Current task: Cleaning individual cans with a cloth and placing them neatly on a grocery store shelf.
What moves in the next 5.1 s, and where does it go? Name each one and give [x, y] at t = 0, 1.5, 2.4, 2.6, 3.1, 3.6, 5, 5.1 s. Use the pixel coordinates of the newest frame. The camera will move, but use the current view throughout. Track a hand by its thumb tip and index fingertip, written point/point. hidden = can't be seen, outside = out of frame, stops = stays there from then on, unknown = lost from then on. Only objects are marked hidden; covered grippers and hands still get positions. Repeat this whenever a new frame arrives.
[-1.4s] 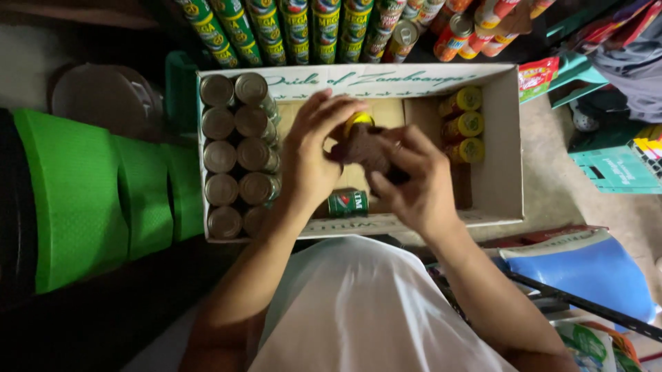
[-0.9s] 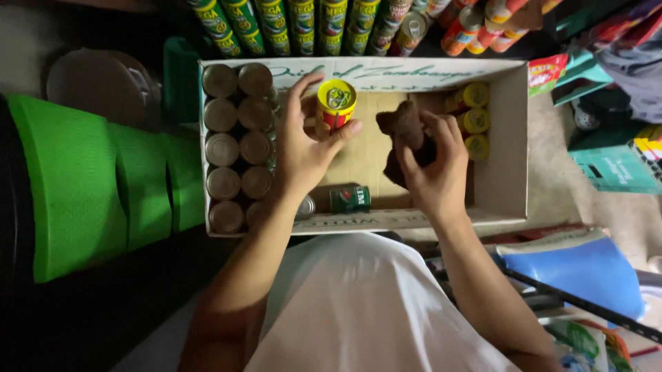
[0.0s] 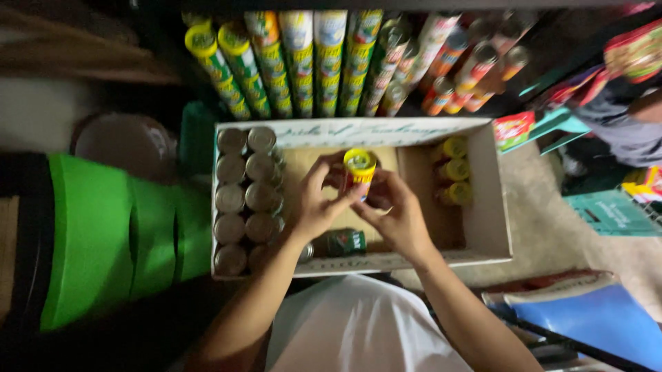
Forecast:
brown cloth: [379, 191] [399, 183] [399, 183] [399, 183] [399, 183] [399, 183] [340, 162] [354, 143]
red and yellow sardine can: [359, 173] outside outside outside hidden hidden hidden hidden
red and yellow sardine can: [454, 194] [454, 194] [454, 194] [454, 194] [454, 194] [467, 193] [353, 165] [343, 163]
left hand: [368, 189]/[351, 152] [474, 57]/outside [435, 76]/[441, 64] [448, 82]/[447, 39] [451, 100]/[484, 42] [464, 201]/[473, 193] [334, 137]/[349, 139] [335, 141]/[349, 141]
right hand: [351, 207]/[366, 176] outside outside outside [558, 176]/[565, 133] [560, 214]/[559, 191] [338, 163]/[343, 138] [352, 139]/[357, 125]

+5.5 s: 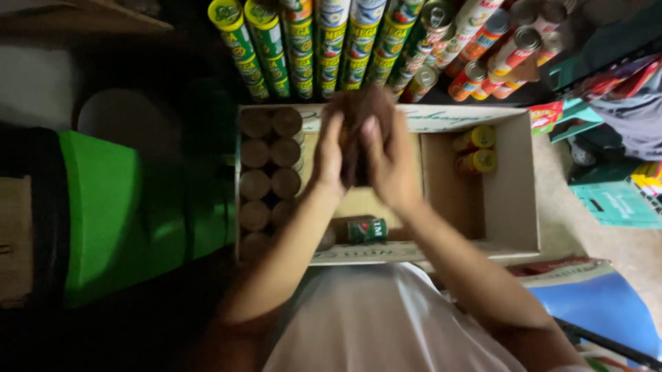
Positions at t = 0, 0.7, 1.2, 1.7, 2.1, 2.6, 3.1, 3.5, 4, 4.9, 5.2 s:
brown cloth: [362, 129] [323, 102] [300, 97] [300, 101] [302, 106] [294, 102] [289, 105] [292, 102] [290, 94] [299, 106] [315, 119]
red and yellow sardine can: [344, 134] [304, 114] [288, 87] [290, 91] [286, 92] [281, 92] [272, 92] [274, 88] [269, 79] [278, 92] [322, 106]
left hand: [345, 105]/[350, 93] [302, 107]/[302, 97] [296, 105]/[310, 87] [310, 99]/[314, 82] [307, 100]/[313, 85] [292, 99]/[309, 88] [292, 109]/[304, 89] [304, 89]/[311, 84] [289, 93]/[303, 78] [289, 98]/[307, 89] [295, 98]/[311, 88]
right hand: [361, 120]/[376, 89] [330, 101]/[343, 72] [312, 109]/[317, 65] [314, 108]/[318, 67] [317, 110]/[318, 68] [305, 103]/[308, 68] [307, 106]/[307, 70] [313, 100]/[313, 67] [308, 93]/[309, 61] [307, 105]/[315, 72] [319, 111]/[328, 84]

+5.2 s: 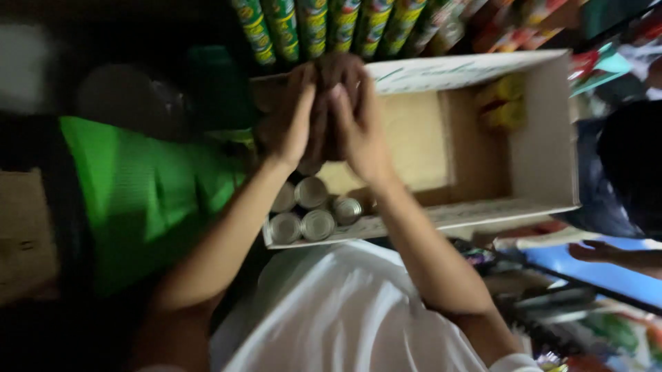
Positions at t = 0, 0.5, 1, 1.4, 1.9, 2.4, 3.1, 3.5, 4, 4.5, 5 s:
brown cloth: [333, 103] [415, 97] [392, 97] [412, 89] [398, 94] [396, 90] [397, 116] [413, 124] [414, 129] [446, 145] [433, 126]
red and yellow sardine can: [341, 90] [412, 106] [388, 91] hidden hidden hidden [402, 93] [404, 86] [400, 90] [420, 98] [422, 114]
left hand: [308, 78]/[324, 65] [425, 112]/[421, 99] [391, 104]/[393, 78] [408, 94]/[425, 77] [389, 87]/[400, 74] [387, 84]/[395, 74] [391, 78]/[390, 98] [398, 77]/[381, 77] [396, 81]/[378, 75] [443, 119]/[431, 74] [428, 126]/[456, 91]
right hand: [335, 94]/[344, 61] [455, 109]/[444, 93] [427, 116]/[437, 86] [455, 90]/[460, 71] [435, 89]/[441, 83] [437, 83]/[444, 74] [426, 135]/[425, 108] [432, 136]/[432, 109] [436, 133]/[434, 130] [470, 161]/[472, 133] [463, 137]/[464, 116]

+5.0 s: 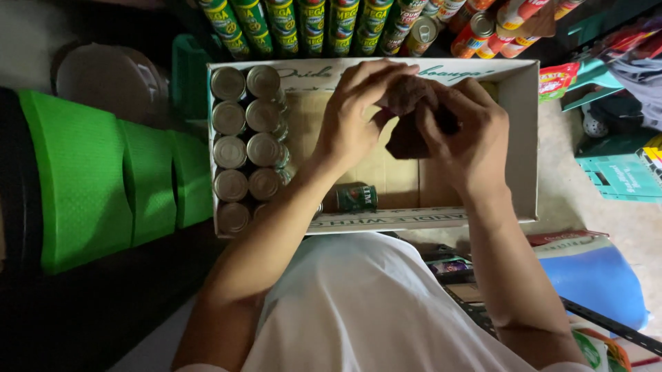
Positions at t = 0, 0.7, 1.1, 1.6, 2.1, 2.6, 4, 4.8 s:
brown cloth: [416, 119] [424, 143] [440, 143] [440, 143] [440, 143] [440, 143] [440, 143] [415, 139]
red and yellow sardine can: [385, 95] [390, 75] [447, 60] outside outside outside hidden hidden
red and yellow sardine can: [484, 124] [484, 124] [484, 124] [484, 124] hidden hidden [487, 119] [382, 81]
left hand: [394, 109]/[415, 69] [410, 98]/[403, 46] [463, 71]/[436, 23] outside outside outside [472, 123]/[486, 104] [403, 82]/[375, 36]
right hand: [422, 118]/[424, 96] [433, 148]/[435, 121] [457, 105]/[470, 88] outside outside outside [479, 136]/[504, 99] [404, 132]/[423, 97]

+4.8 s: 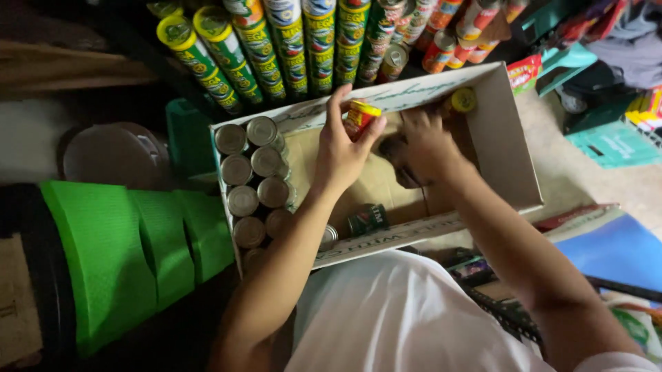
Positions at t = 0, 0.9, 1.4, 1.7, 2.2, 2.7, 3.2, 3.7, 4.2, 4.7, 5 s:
brown cloth: [403, 160] [370, 118] [381, 110] [354, 165] [363, 163] [373, 148] [370, 143] [374, 140] [366, 138] [365, 159] [389, 127]
red and yellow sardine can: [361, 118] [350, 133] [359, 123] [351, 114] [361, 115] [360, 105] [358, 102] [357, 105] [355, 103] [323, 100] [340, 103]
left hand: [383, 124]/[348, 90] [336, 104]/[342, 101] [344, 109]/[358, 107] [327, 96]/[331, 88] [343, 112]/[348, 86] [344, 96]/[343, 84] [339, 104]/[346, 91] [340, 109]/[350, 93] [338, 99]/[340, 86] [313, 104]/[318, 92] [341, 104]/[351, 90]
right hand: [392, 159]/[401, 123] [361, 118]/[366, 102] [374, 106]/[390, 81] [343, 166]/[357, 134] [356, 158]/[370, 135] [352, 139]/[374, 126] [361, 135]/[374, 117] [364, 129]/[376, 109] [349, 127]/[368, 113] [346, 153]/[356, 138] [373, 132]/[380, 109]

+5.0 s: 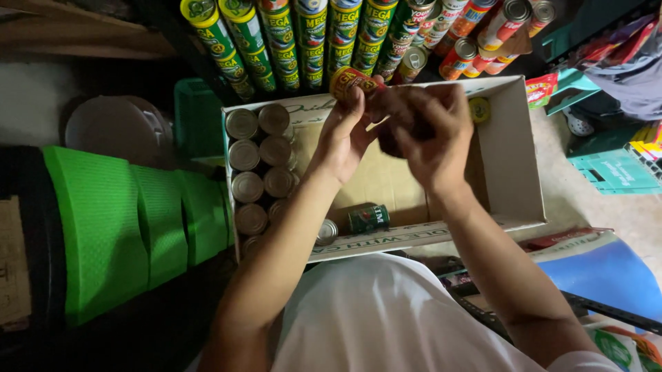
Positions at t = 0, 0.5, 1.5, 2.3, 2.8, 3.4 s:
brown cloth: [403, 122] [401, 132] [389, 129] [405, 127] [404, 156] [408, 149]
red and yellow sardine can: [358, 91] [359, 98] [373, 109] [374, 113] [378, 122] [374, 98]
left hand: [360, 92]/[371, 79] [364, 96]/[362, 85] [380, 130]/[386, 98] [371, 124]/[386, 93] [373, 130]/[396, 100] [385, 120]/[369, 77]
right hand: [389, 123]/[399, 100] [389, 125]/[403, 126] [384, 142]/[374, 109] [393, 120]/[399, 111] [390, 139]/[398, 140] [399, 159]/[403, 128]

